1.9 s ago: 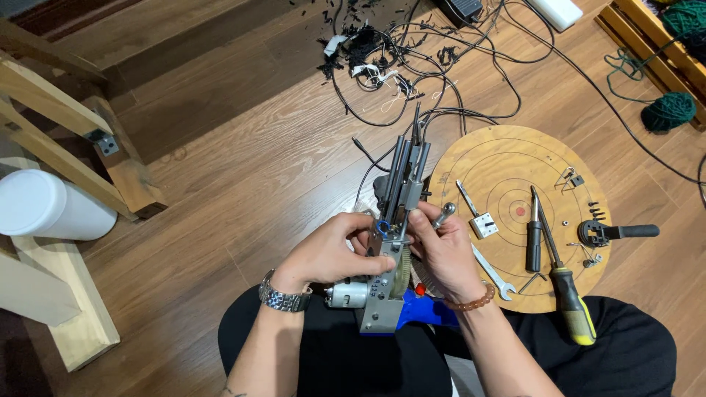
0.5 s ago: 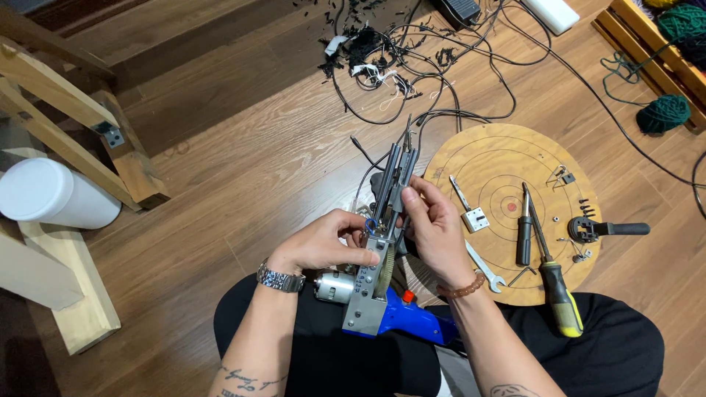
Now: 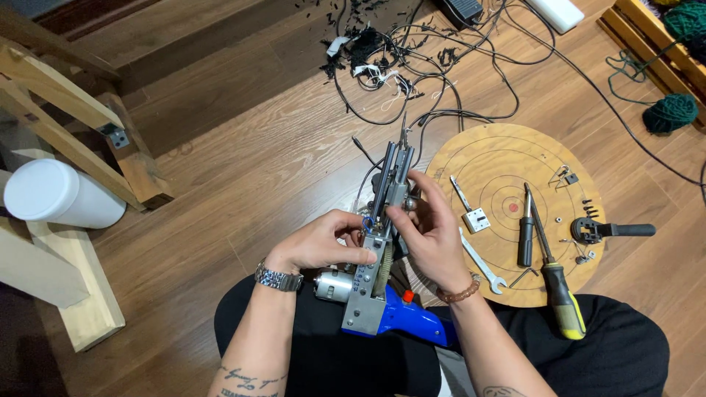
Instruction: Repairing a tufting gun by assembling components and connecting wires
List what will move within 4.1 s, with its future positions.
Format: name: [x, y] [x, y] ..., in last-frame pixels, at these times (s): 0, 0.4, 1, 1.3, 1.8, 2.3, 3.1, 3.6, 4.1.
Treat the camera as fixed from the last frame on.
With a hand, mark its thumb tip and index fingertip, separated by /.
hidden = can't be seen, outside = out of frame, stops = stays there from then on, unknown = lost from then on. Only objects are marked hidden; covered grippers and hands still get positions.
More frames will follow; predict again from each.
right hand: [392, 211]/[409, 173] [390, 227]/[408, 188] [395, 223]/[411, 187] [408, 212]/[411, 191] [415, 210]/[414, 192] [409, 209]/[416, 189] [404, 205]/[408, 210] [388, 213]/[388, 206] [402, 209]/[403, 192]

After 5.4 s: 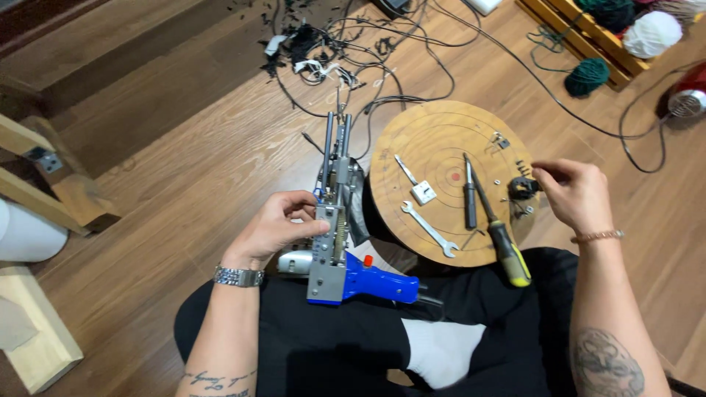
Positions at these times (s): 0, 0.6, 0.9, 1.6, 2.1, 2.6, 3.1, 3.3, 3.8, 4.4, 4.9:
small silver nut: [498, 182] [496, 182] [432, 163] [368, 177] stops
left hand: [327, 229]/[314, 215] [332, 232]/[325, 213] stops
right hand: [536, 171]/[532, 171] [497, 188]/[497, 184] [433, 169]/[431, 157] [369, 183]/[371, 168] [370, 184]/[367, 174] [374, 177]/[367, 177] [367, 193]/[362, 178] [370, 201]/[366, 168] [373, 214]/[371, 166] [371, 205]/[363, 187] [370, 185]/[366, 173]

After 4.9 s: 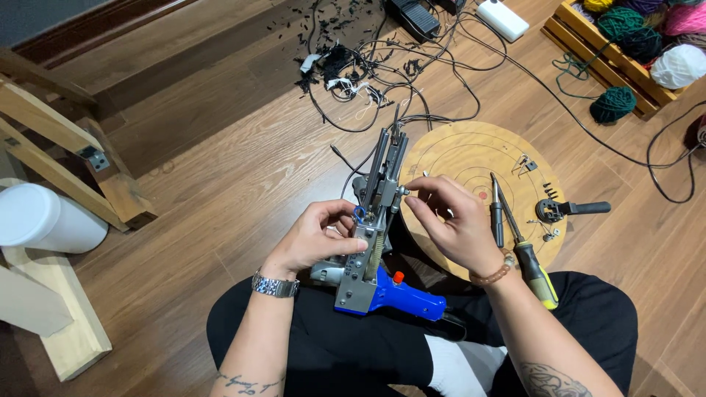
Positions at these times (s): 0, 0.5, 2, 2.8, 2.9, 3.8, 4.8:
tufting gun with blue handle: [371, 237] [370, 236] [321, 222] [345, 228] [344, 229] [341, 206] [285, 148]
metal slider block with blade: [447, 209] [447, 209] [447, 209] [430, 200] [435, 216] [379, 228] [314, 202]
black power cord: hidden hidden [388, 297] [380, 291] [379, 291] hidden [342, 119]
left hand: [362, 248]/[363, 223] [361, 246]/[360, 221] [312, 239]/[306, 199] [324, 250]/[333, 213] [323, 250]/[332, 212] [318, 222]/[343, 182] [313, 174]/[277, 132]
right hand: [410, 198]/[406, 186] [408, 192]/[405, 189] [449, 199]/[458, 187] [413, 225]/[410, 205] [420, 223]/[422, 197] [365, 251]/[367, 235] [284, 215]/[290, 201]

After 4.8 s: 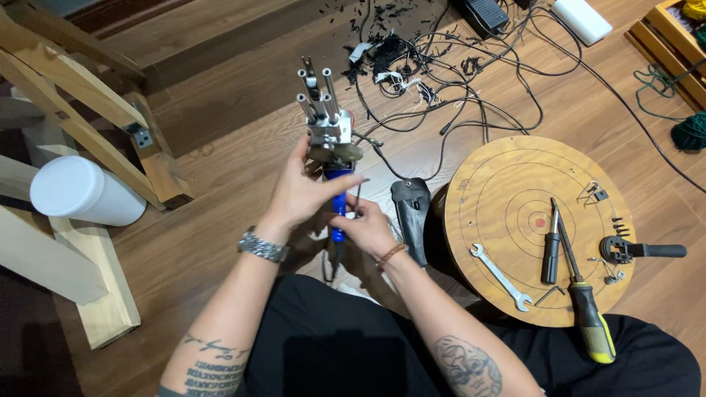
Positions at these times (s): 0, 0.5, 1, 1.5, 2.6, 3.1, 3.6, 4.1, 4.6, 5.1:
tufting gun with blue handle: [331, 149] [317, 148] [297, 157] [296, 138] [385, 180] [413, 240] [413, 250] [405, 253] stops
metal slider block with blade: [355, 210] [339, 219] hidden hidden [398, 285] [437, 316] [456, 316] [465, 305] [427, 300] [433, 301]
black leather pouch: [411, 218] [411, 218] [412, 216] [376, 205] [291, 195] stops
clear bag of hex keys: [387, 235] [387, 235] [387, 235] [350, 229] [266, 219] stops
black power cord: [397, 124] [391, 124] [385, 131] [373, 135] [337, 154] [337, 177] stops
left hand: [361, 184]/[326, 132] [353, 169]/[327, 145] [327, 178]/[298, 172] [317, 169]/[306, 141] [395, 211]/[393, 163] [407, 277]/[409, 220] [405, 283]/[411, 238] [400, 283]/[405, 225] [392, 285]/[405, 241] [397, 292]/[408, 229]
right hand: [320, 217]/[327, 202] [311, 221]/[321, 226] [390, 256]/[410, 230] [367, 248]/[361, 226] [375, 289]/[375, 292] [428, 320]/[421, 311] [446, 320]/[435, 328] [434, 309]/[456, 313] [410, 306]/[402, 300] [418, 304]/[410, 304]

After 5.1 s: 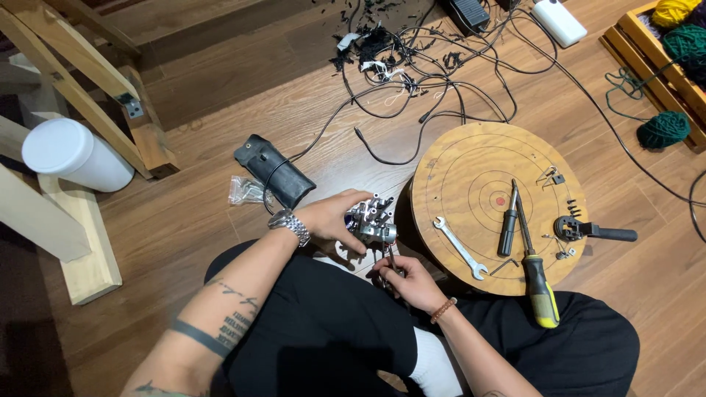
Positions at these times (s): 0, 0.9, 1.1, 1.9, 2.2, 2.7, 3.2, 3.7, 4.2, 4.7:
tufting gun with blue handle: [371, 223] [361, 212] [361, 210] [360, 210] [360, 211] [356, 208] [361, 209] stops
metal slider block with blade: [396, 268] [426, 222] [412, 208] [405, 199] [401, 201] [391, 203] [391, 202] [392, 200] [389, 204] [388, 206]
left hand: [360, 253]/[375, 200] [377, 215]/[380, 187] [380, 211]/[381, 189] [382, 199]/[386, 193] [380, 200]/[388, 193] [377, 214]/[382, 183] [375, 212]/[382, 186] [393, 210]/[394, 177] [390, 218]/[391, 187] [388, 216]/[389, 187]
right hand: [382, 270]/[374, 270] [415, 235]/[413, 202] [395, 227]/[400, 184] [398, 221]/[408, 181] [392, 221]/[402, 181] [389, 219]/[396, 178] [391, 219]/[401, 196] [392, 221]/[400, 200] [388, 224]/[394, 207] [390, 223]/[396, 206]

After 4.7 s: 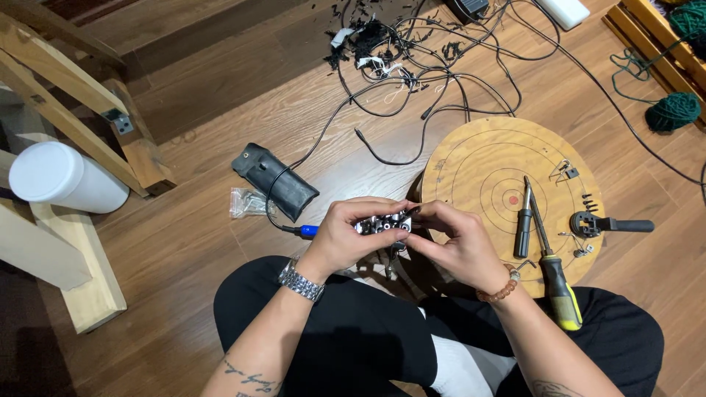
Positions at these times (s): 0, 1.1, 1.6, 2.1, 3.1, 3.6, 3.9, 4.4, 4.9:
left hand: [408, 237]/[408, 205] [404, 227]/[397, 204] [403, 226]/[396, 200] [405, 229]/[396, 202] [402, 230]/[405, 202] [404, 242]/[402, 192] [404, 236]/[404, 204] stops
right hand: [408, 240]/[413, 221] [413, 234]/[407, 207] [414, 233]/[409, 216] [415, 235]/[407, 200] [389, 277]/[379, 269] [422, 241]/[412, 222] [415, 226]/[414, 208] [414, 226]/[409, 206] [417, 225]/[410, 201]

